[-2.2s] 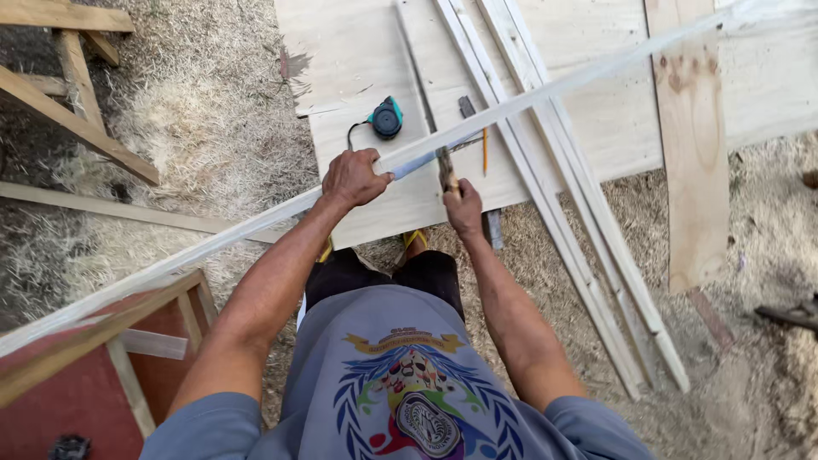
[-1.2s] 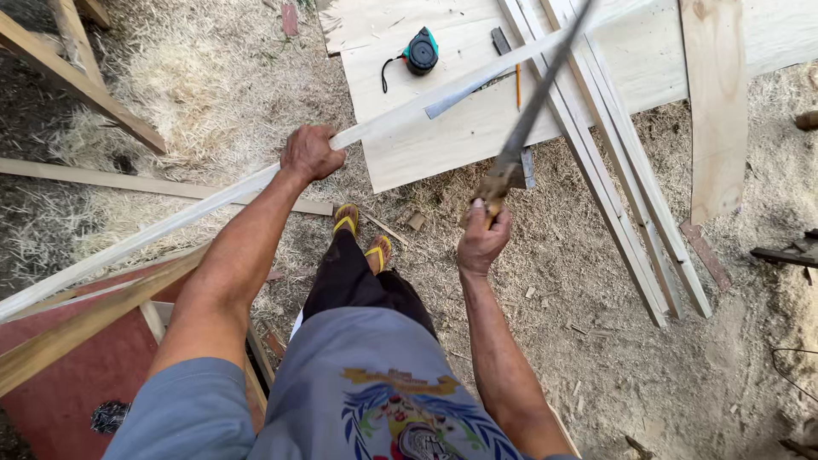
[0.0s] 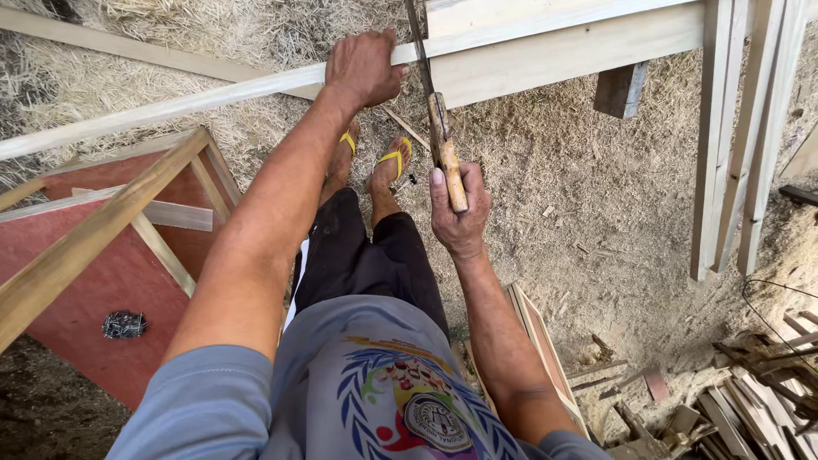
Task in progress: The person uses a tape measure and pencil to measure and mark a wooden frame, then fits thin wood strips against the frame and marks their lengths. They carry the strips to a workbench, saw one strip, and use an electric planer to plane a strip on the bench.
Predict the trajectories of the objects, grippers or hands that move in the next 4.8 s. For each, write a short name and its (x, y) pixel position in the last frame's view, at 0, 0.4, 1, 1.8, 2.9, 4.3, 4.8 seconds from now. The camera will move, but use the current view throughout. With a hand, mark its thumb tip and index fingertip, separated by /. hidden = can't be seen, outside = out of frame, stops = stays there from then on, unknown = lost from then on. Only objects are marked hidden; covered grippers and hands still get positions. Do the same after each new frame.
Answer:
long thin pale wood strip: (358, 66) (364, 64) (369, 64) (373, 60) (401, 56) stops
left hand: (404, 69)/(385, 47) (405, 39)/(388, 58) (408, 38)/(391, 54) (411, 36)/(395, 50) (393, 70)/(385, 63) (390, 67)/(386, 66) (389, 69)/(385, 74)
right hand: (438, 171)/(447, 175) (448, 164)/(464, 150) (446, 167)/(462, 138) (444, 154)/(460, 124) (437, 176)/(459, 141) (446, 165)/(461, 133) (447, 161)/(461, 126)

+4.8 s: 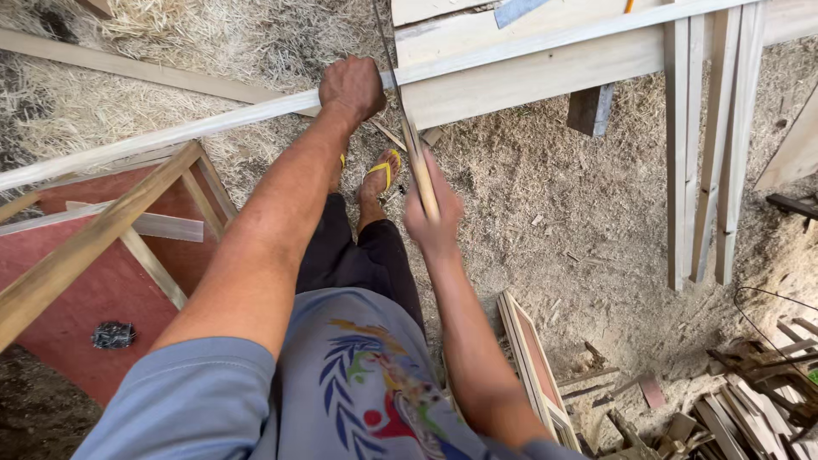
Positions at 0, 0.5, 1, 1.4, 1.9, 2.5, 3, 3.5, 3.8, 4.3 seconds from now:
hand saw with wooden handle: (401, 107) (403, 104) (405, 123) (424, 190) (416, 163) (419, 166) (387, 107) outside (546, 18) (609, 8)
long thin pale wood strip: (381, 82) (382, 80) (382, 82) (383, 83) (387, 81) (386, 82) (170, 171) (215, 151) (293, 127) (467, 113)
left hand: (366, 90)/(363, 94) (369, 89)/(365, 84) (366, 86)/(367, 93) (367, 88)/(369, 94) (369, 89)/(368, 89) (363, 94)/(366, 95) (343, 117)/(337, 112) (373, 139)/(372, 143) (438, 155)/(435, 150) (565, 276)/(582, 246)
right hand: (415, 179)/(427, 147) (420, 179)/(431, 149) (424, 200)/(435, 169) (442, 273)/(457, 240) (438, 255)/(450, 218) (437, 255)/(452, 225) (410, 172)/(420, 138) (491, 35)/outside (484, 93)/(518, 61) (621, 272)/(581, 260)

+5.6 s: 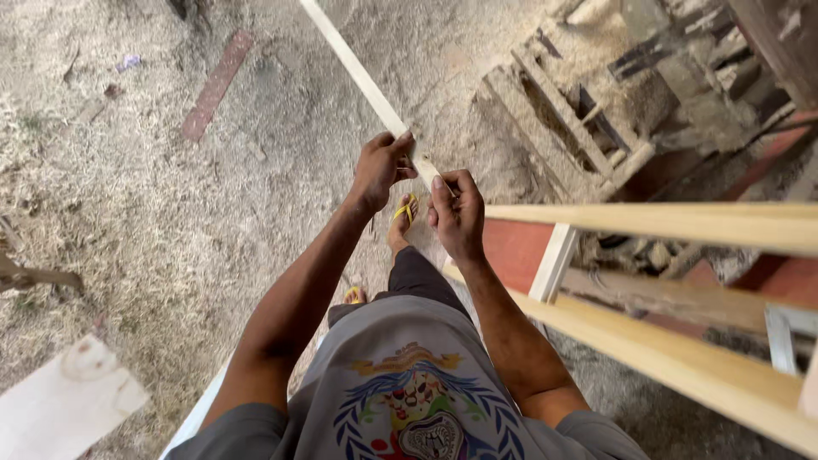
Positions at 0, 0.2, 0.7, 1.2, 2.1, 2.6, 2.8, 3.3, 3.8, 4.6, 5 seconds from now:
long thin pale wood strip: (364, 83) outside outside outside outside outside outside outside outside outside outside
left hand: (406, 134)/(414, 143) (419, 49)/(427, 58) outside outside outside outside outside outside outside outside outside
right hand: (437, 181)/(437, 189) (449, 94)/(449, 94) outside outside outside outside outside outside outside outside outside

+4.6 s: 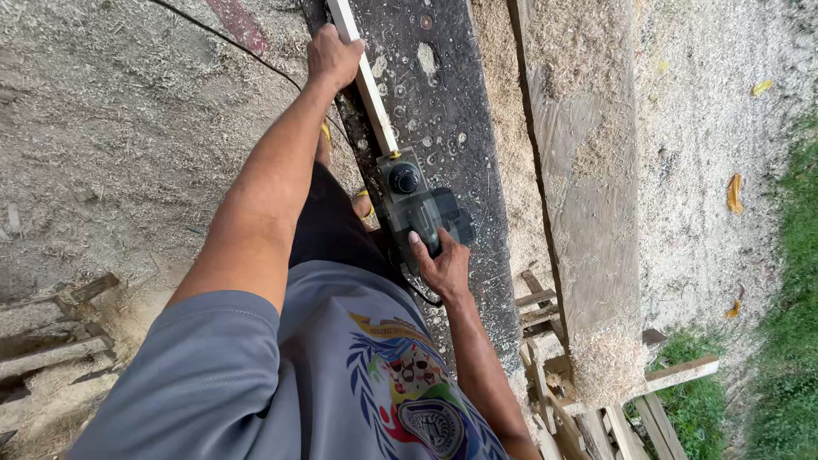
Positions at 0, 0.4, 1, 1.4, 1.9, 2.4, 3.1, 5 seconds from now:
long thin pale wood strip: (362, 74) (355, 62) (352, 60) (353, 68) (354, 67) (351, 61) (342, 40) outside
dark green corded electric planer: (421, 212) (428, 198) (432, 173) (414, 206) (400, 203) (397, 198) (386, 169) outside
left hand: (363, 38)/(352, 36) (369, 41)/(350, 43) (371, 50)/(354, 46) (363, 51)/(353, 47) (359, 25)/(345, 18) outside/(337, 5) (359, 1)/outside outside
right hand: (412, 236)/(426, 234) (457, 206)/(444, 214) (465, 191)/(447, 196) (413, 230)/(428, 225) (399, 227)/(411, 226) (395, 224)/(405, 223) (386, 193)/(396, 199) outside/(321, 30)

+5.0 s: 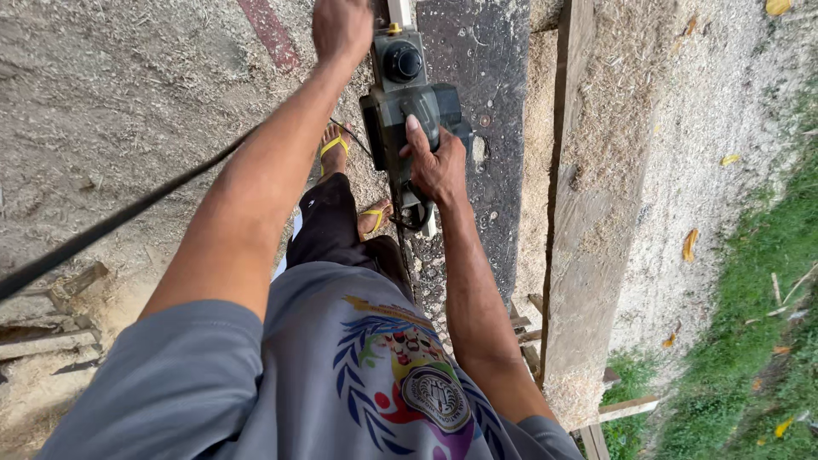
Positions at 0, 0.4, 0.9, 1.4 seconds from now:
long thin pale wood strip: (400, 13) (427, 223) (422, 187) (414, 129)
dark green corded electric planer: (412, 115) (409, 100) (401, 49) outside
left hand: outside (354, 123)/(360, 139) (447, 183)/(413, 194) (441, 160)/(418, 171)
right hand: (405, 105)/(403, 138) (403, 82)/(406, 117) (389, 13)/(399, 65) outside

